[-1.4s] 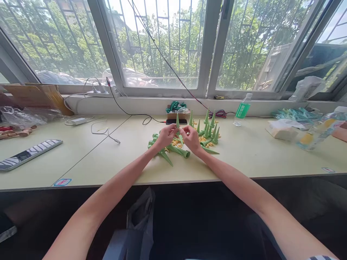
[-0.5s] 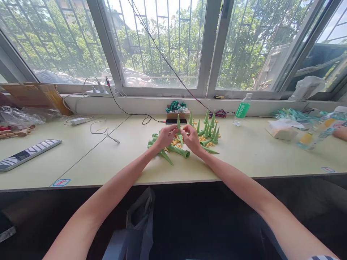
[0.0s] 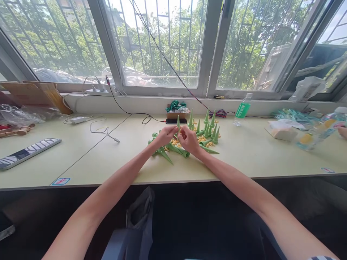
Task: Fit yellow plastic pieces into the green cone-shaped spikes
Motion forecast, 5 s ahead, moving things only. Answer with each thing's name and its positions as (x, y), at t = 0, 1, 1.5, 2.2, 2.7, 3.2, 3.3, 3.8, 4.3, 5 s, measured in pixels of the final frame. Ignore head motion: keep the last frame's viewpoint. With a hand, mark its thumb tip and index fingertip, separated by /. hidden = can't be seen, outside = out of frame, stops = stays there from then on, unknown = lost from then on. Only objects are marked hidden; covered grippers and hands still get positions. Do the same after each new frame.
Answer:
left hand: (180, 129)/(182, 134) (180, 127)/(178, 135) (180, 128)/(174, 132) (177, 127)/(171, 135) (176, 128)/(173, 134) (179, 129)/(176, 131) (179, 129)/(176, 131) (180, 131)/(175, 136) (180, 130)/(177, 134) (182, 133)/(181, 134)
right hand: (178, 134)/(183, 136) (176, 135)/(181, 136) (174, 134)/(178, 136) (178, 144)/(178, 145) (180, 143)/(178, 145) (182, 143)/(179, 145) (182, 143)/(179, 145) (181, 141)/(179, 143) (182, 133)/(182, 136) (181, 126)/(183, 130)

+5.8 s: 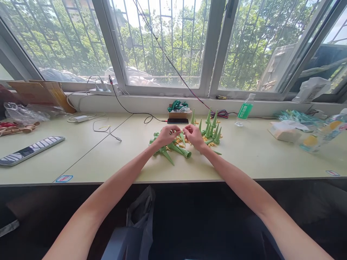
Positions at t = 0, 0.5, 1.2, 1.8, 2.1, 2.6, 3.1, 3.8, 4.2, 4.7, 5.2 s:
left hand: (183, 131)/(181, 133) (181, 131)/(180, 133) (181, 137)/(178, 137) (178, 130)/(177, 127) stops
right hand: (182, 128)/(185, 131) (183, 129)/(185, 131) (186, 127)/(186, 130) (185, 128)/(185, 130) (184, 129)/(183, 132) (181, 131)/(181, 133) (181, 131)/(181, 135) (180, 130)/(181, 134) (180, 129)/(185, 139) (179, 133)/(180, 135) (179, 131)/(183, 139)

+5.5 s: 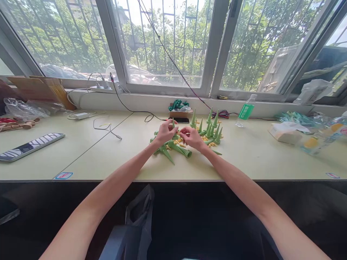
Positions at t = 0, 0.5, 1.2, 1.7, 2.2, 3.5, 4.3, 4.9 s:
right hand: (179, 134)/(180, 135) (178, 131)/(182, 138) (177, 132)/(183, 140) (179, 130)/(184, 138) (179, 130)/(181, 135) (178, 133)/(182, 135) (179, 131)/(183, 139) (178, 130)/(185, 141)

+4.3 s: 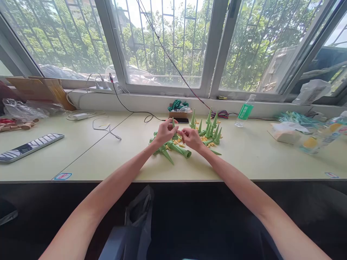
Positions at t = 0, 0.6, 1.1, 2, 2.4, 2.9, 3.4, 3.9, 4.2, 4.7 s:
green cone-shaped spike: (173, 123) (174, 124) (173, 123) (174, 124) (176, 125) (181, 129) (184, 129) (185, 131) (185, 132) (186, 133)
left hand: (179, 127)/(178, 125) (180, 127)/(179, 124) (178, 127)/(178, 124) (179, 126)/(178, 125) (182, 128)/(179, 130) (185, 131)/(179, 136) (183, 128)/(183, 129) (183, 129)/(183, 132) stops
right hand: (178, 131)/(183, 139) (178, 130)/(184, 141) (177, 135)/(180, 139) (177, 131)/(185, 140) (179, 132)/(181, 132) (179, 134)/(180, 133) (188, 126)/(188, 129) (187, 129)/(186, 129) (187, 131)/(186, 132) (189, 130)/(189, 133)

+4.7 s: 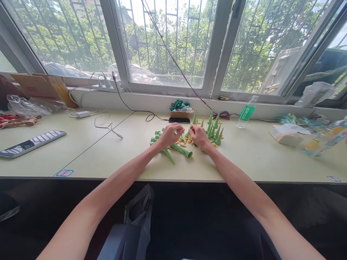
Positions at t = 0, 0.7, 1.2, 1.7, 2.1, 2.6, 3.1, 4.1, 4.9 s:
green cone-shaped spike: (183, 137) (183, 137) (183, 137) (183, 137) (182, 135) (183, 132) (179, 131) (174, 121) (175, 122)
left hand: (185, 130)/(184, 133) (184, 131)/(183, 134) (182, 130)/(182, 133) (181, 130)/(181, 133) (181, 130)/(181, 133) (180, 130)/(182, 130) (180, 133)/(183, 130) (176, 125)/(177, 125) (176, 125)/(177, 124)
right hand: (190, 129)/(190, 133) (189, 130)/(189, 130) (191, 129)/(190, 125) (183, 140)/(187, 143) (185, 140)/(187, 144) (185, 135)/(187, 139) (183, 134)/(187, 139) (182, 138)/(178, 138) (180, 144)/(179, 144)

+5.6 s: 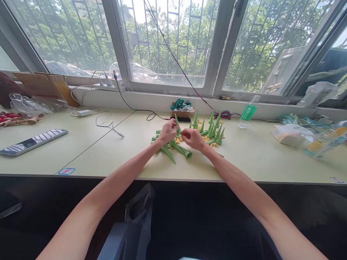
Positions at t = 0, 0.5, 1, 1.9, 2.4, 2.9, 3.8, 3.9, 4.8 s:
small yellow plastic piece: (182, 134) (187, 126) (186, 126) (186, 126) (186, 127) stops
right hand: (183, 136)/(181, 138) (187, 126)/(187, 126) (186, 126)/(187, 126) (186, 126)/(187, 127) (186, 127)/(187, 128) (186, 128)/(187, 130) stops

